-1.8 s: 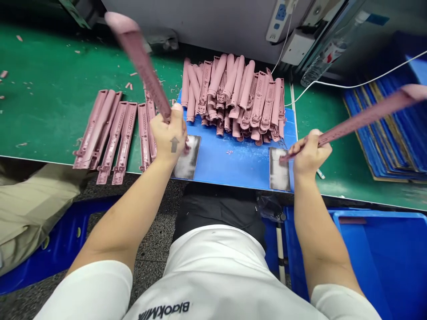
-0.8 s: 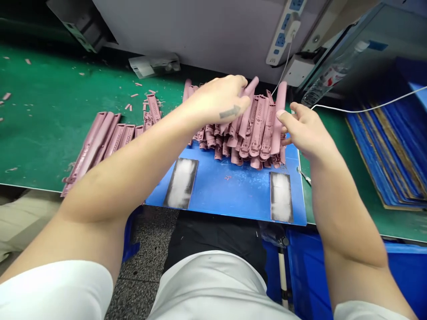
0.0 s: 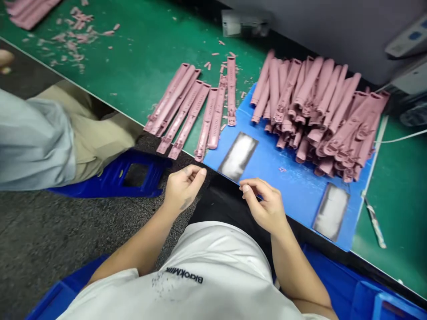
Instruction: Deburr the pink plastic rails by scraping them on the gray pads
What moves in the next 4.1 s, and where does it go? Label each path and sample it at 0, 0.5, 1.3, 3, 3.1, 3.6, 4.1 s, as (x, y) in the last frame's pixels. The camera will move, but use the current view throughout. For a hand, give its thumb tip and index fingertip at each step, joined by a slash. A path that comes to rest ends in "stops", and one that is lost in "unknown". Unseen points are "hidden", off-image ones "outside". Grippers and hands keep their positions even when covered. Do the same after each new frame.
pink plastic rail: (206, 124) (202, 133) (213, 118) (224, 102) (224, 95) (212, 110) (229, 69)
pink plastic rail: (218, 114) (216, 108) (271, 156) (388, 230) (404, 235) outside outside
left hand: (207, 172)/(206, 179) (199, 164)/(196, 174) (191, 175)/(183, 159) (260, 117)/(234, 143) (262, 120)/(234, 143) (273, 116)/(236, 137) (265, 108)/(232, 131)
right hand: (245, 186)/(239, 188) (213, 126)/(221, 129) (259, 199)/(270, 169) (425, 212)/(401, 234) (425, 212)/(401, 234) outside/(402, 233) outside/(417, 244)

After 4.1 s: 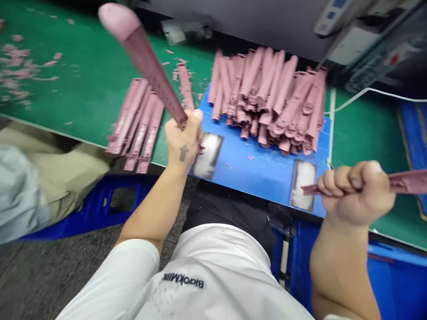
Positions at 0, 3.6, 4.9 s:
pink plastic rail: (157, 78) hidden (147, 112)
pink plastic rail: (377, 185) (366, 199) (417, 210)
right hand: (360, 164)/(354, 191) (336, 178)/(327, 198) (352, 179)/(342, 206)

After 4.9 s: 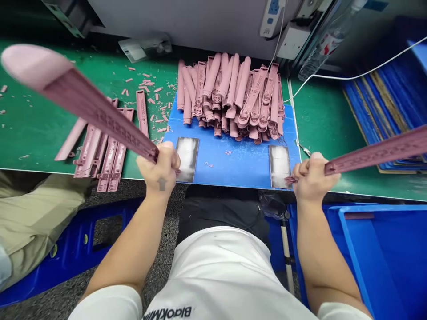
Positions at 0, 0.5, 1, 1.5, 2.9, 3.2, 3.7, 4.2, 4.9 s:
pink plastic rail: (103, 114) (117, 105) (109, 95) (173, 187) (107, 131) (115, 92) (161, 75) (172, 75) (129, 83)
pink plastic rail: (367, 157) (367, 151) (373, 145) (300, 191) (373, 159) (356, 140) (335, 91) (325, 98) (355, 118)
left hand: (175, 132)/(164, 163) (179, 134)/(166, 161) (176, 135)/(164, 160) (176, 173)/(174, 158) (162, 105)/(151, 133) (179, 103)/(162, 132) (184, 98)/(174, 111) (186, 96)/(175, 108) (183, 103)/(170, 134)
right hand: (315, 145)/(315, 173) (317, 145)/(315, 174) (315, 146)/(314, 174) (299, 185)/(297, 167) (336, 118)/(326, 149) (319, 115)/(318, 145) (303, 102)/(304, 126) (310, 93)/(305, 121) (320, 117)/(311, 145)

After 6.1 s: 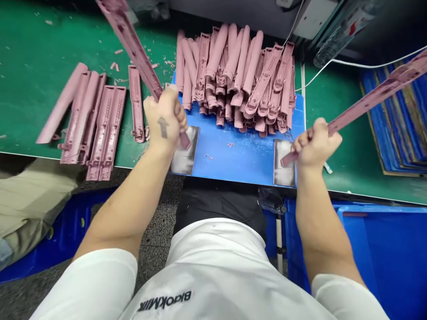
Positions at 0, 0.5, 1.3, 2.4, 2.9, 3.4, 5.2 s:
pink plastic rail: (141, 60) (142, 74) (81, 177) hidden hidden hidden hidden
pink plastic rail: (360, 108) (350, 116) (369, 216) hidden hidden hidden hidden
pink plastic rail: (101, 132) (101, 132) (101, 132) (101, 132) (94, 133) (136, 163) (229, 119)
pink plastic rail: (113, 132) (113, 132) (113, 132) (113, 132) (106, 129) (148, 166) (298, 138)
left hand: (169, 84)/(163, 119) (172, 92)/(167, 127) (164, 141)/(156, 168) (183, 121)/(200, 106) (91, 162)/(98, 167) (155, 204)/(165, 200) (217, 131)/(194, 153)
right hand: (325, 120)/(316, 145) (325, 120)/(315, 143) (326, 172)/(311, 181) (245, 25)/(238, 30) (88, 128)/(123, 133) (116, 175)/(138, 172) (287, 147)/(288, 168)

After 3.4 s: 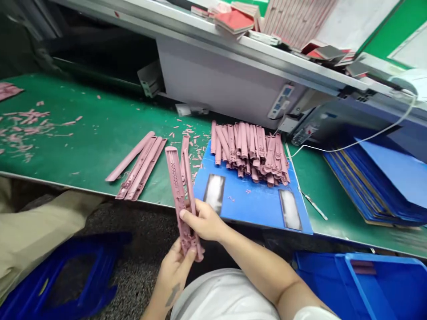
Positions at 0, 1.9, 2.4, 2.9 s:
pink plastic rail: (179, 200) (255, 172) (256, 169) (250, 172)
pink plastic rail: (192, 203) (299, 186) (306, 187) (313, 187)
left hand: (192, 239)/(192, 239) (255, 180)/(233, 193) (253, 180)/(234, 192) (249, 178)/(229, 193)
right hand: (175, 208)/(183, 208) (295, 191)/(296, 208) unknown

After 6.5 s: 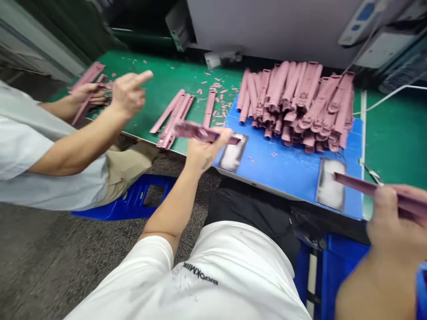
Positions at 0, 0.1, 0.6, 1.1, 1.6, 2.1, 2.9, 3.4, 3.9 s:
pink plastic rail: (206, 134) (208, 105) (193, 89) (233, 78) (243, 89) (247, 79) (239, 82) (196, 131) (182, 164)
pink plastic rail: (394, 196) (416, 175) outside outside outside outside outside outside outside
left hand: (236, 127)/(228, 134) (243, 107)/(229, 128) (232, 96)/(221, 123) (249, 99)/(229, 126) (248, 103)/(236, 113) (256, 98)/(241, 108) (250, 101)/(235, 120) (252, 113)/(235, 137) (239, 141)/(224, 161)
right hand: (380, 185)/(390, 191) (406, 165)/(395, 175) (425, 137)/(402, 165) outside/(403, 169) (387, 127)/(383, 139) (389, 120)/(382, 132) outside/(393, 160) outside/(391, 176) (384, 192)/(368, 211)

